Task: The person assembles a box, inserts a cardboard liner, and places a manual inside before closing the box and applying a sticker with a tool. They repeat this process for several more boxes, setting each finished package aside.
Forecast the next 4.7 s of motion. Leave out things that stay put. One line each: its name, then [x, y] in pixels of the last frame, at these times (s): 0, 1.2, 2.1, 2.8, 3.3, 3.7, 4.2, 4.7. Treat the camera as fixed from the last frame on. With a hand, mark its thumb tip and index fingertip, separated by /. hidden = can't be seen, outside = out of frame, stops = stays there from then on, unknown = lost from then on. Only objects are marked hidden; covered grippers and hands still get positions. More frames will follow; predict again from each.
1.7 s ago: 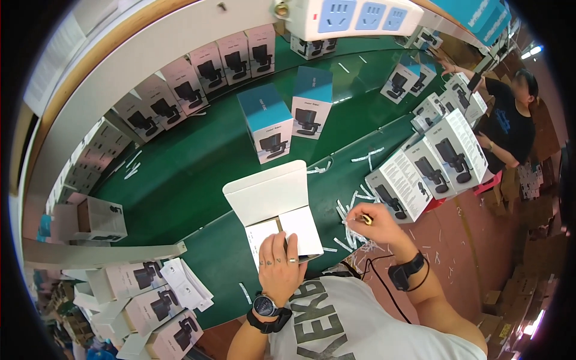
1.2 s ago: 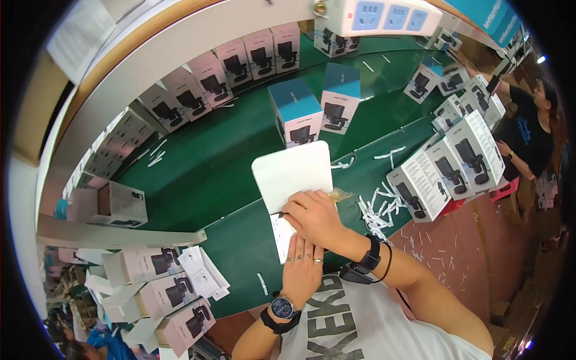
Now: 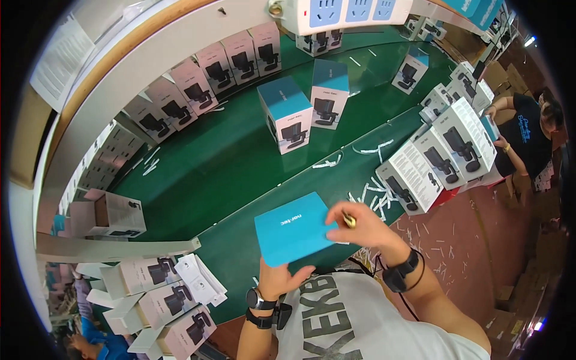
white and teal product box: [293, 230] [300, 223] [311, 216] [262, 130] [266, 118] stops
white and teal product box: [408, 180] [408, 180] [408, 180] [408, 180] [410, 179] [353, 203] [222, 189] hidden
yellow utility knife: [349, 220] [339, 249] [353, 234] [397, 232] [417, 231] [385, 240] [354, 241] [375, 240]
left hand: [312, 271]/[300, 239] [318, 252]/[324, 218] [319, 245]/[293, 203] [254, 134]/[227, 123] [269, 182]/[254, 167] [323, 214]/[303, 189] [230, 192]/[194, 171] [240, 115]/[218, 107]
right hand: [329, 236]/[319, 217] [330, 248]/[326, 232] [335, 237]/[331, 224] [404, 223]/[404, 221] [425, 202]/[420, 203] [393, 214]/[377, 210] [339, 233]/[331, 227] [367, 226]/[361, 222]

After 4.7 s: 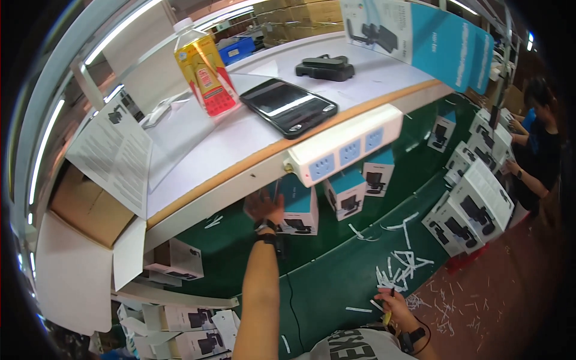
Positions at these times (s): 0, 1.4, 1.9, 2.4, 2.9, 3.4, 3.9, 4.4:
white and teal product box: [176, 259] [286, 288] [285, 294] [283, 303] [274, 304] [274, 304] [274, 304] [270, 302]
yellow utility knife: [389, 309] hidden hidden hidden [362, 304] [356, 312] [355, 308] [319, 295]
white folded paper manual: hidden hidden hidden hidden [222, 319] [214, 337] hidden hidden
left hand: [280, 197]/[261, 188] [302, 317]/[301, 310] [285, 308]/[271, 296] [288, 320]/[274, 301] [233, 327]/[223, 328] [217, 345]/[203, 332] [268, 322]/[237, 306] [300, 322]/[282, 300]
right hand: [383, 297]/[379, 293] [315, 297]/[323, 274] [312, 292]/[317, 279] [320, 302]/[326, 285] [350, 308]/[350, 302] [346, 313]/[346, 307] [347, 311]/[345, 304] [305, 300]/[308, 290]

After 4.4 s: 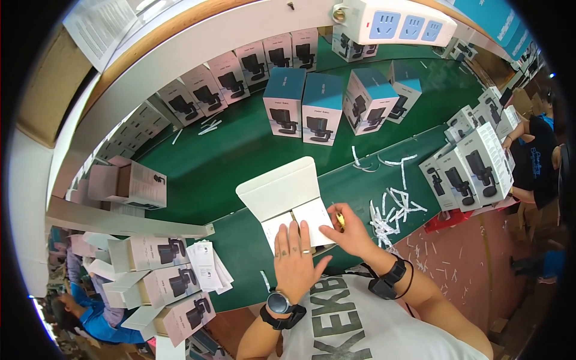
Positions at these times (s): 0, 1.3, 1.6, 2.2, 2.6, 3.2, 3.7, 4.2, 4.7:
white and teal product box: [295, 225] [291, 227] [286, 230] [289, 224] [286, 228] [283, 240] [284, 236] [286, 227] [292, 230]
yellow utility knife: [340, 219] [383, 215] [286, 226] [263, 236] [365, 191] [338, 241] [334, 255] [319, 261] [320, 253]
left hand: [321, 252]/[306, 223] [315, 257]/[305, 231] [307, 262]/[306, 240] [304, 270]/[301, 255] [292, 258]/[295, 238] [270, 268]/[253, 245] [275, 270]/[266, 253] [306, 258]/[300, 231] [306, 251]/[297, 228]
right hand: [325, 225]/[326, 213] [372, 223]/[373, 216] [288, 226]/[286, 219] [258, 239]/[258, 231] [353, 196]/[357, 168] [319, 254]/[312, 234] [323, 251]/[314, 240] [318, 258]/[307, 244] [313, 252]/[306, 241]

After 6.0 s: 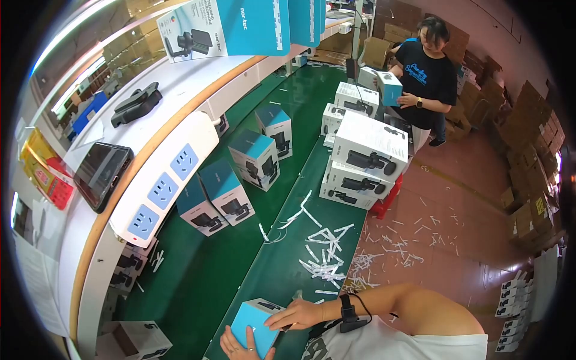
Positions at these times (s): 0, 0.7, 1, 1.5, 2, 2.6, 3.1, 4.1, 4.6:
white and teal product box: [257, 326] [253, 323] [253, 328] [218, 257] [222, 223] stops
white and teal product box: [137, 341] [137, 341] [137, 341] [137, 341] [138, 353] [199, 331] [259, 339] [251, 341] [251, 341]
yellow utility knife: hidden [287, 320] [292, 315] [322, 273] [347, 295] [285, 298] [298, 305] [320, 317] [317, 305]
left hand: [273, 347]/[246, 325] [276, 341]/[248, 324] [277, 347]/[253, 326] [232, 269]/[207, 251] [153, 305]/[149, 304] [226, 346]/[217, 337] outside outside outside
right hand: [284, 332]/[273, 328] [286, 326]/[271, 325] [289, 322]/[276, 323] [312, 278]/[309, 277] [343, 283]/[338, 278] [282, 310]/[271, 297] [289, 313]/[280, 299] [311, 322]/[303, 318] [309, 312]/[304, 309]

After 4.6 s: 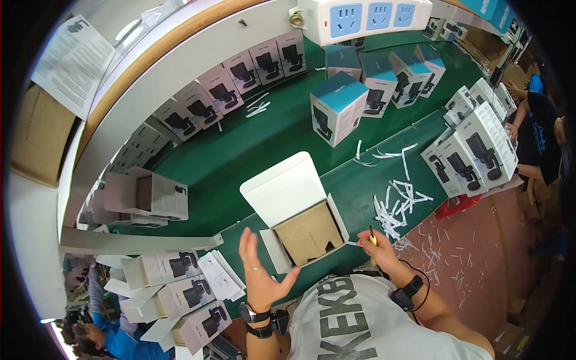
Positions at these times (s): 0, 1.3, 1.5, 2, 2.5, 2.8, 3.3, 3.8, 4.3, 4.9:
yellow utility knife: [373, 240] [343, 209] [370, 225] [296, 226] [280, 242] [355, 200] [355, 204] [349, 244] [348, 251] [343, 257]
left hand: [292, 264]/[264, 237] [332, 255]/[315, 228] [329, 255]/[313, 231] [330, 266]/[324, 242] [333, 276]/[327, 258] [332, 260]/[328, 237] [334, 259]/[321, 230] [300, 266]/[282, 247] [303, 270]/[292, 249] [318, 261]/[313, 232]
right hand: [361, 242]/[358, 236] [338, 220]/[337, 213] [359, 234]/[354, 226] [302, 230]/[297, 221] [284, 248]/[280, 241] [341, 211]/[338, 200] [346, 186]/[338, 187] [336, 252]/[328, 229] [339, 253]/[331, 236] [335, 256]/[326, 247]

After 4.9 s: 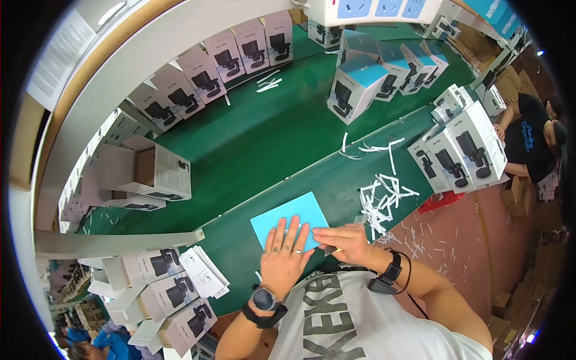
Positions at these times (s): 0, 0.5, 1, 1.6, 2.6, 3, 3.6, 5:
white and teal product box: [289, 225] [298, 225] [324, 103] [316, 82] stops
white and teal product box: [158, 172] [158, 172] [158, 172] [155, 170] [286, 215] [287, 222] [285, 224] [291, 220]
yellow utility knife: [335, 249] [342, 242] [387, 224] [375, 248] hidden hidden [338, 227] [322, 188]
white folded paper manual: [204, 271] [204, 271] [204, 271] hidden [201, 272] [210, 287] hidden hidden
left hand: [309, 253]/[305, 223] [295, 257]/[281, 213] [313, 113]/[294, 90] [179, 142]/[174, 139] [213, 271]/[203, 273] [223, 286]/[211, 277] [270, 256]/[237, 239] [317, 246]/[304, 221]
right hand: [326, 248]/[318, 239] [328, 237]/[320, 233] [376, 219]/[371, 219] [371, 237]/[368, 232] [321, 212]/[323, 192] [322, 221]/[323, 202] [325, 236]/[326, 209] [321, 195]/[325, 190]

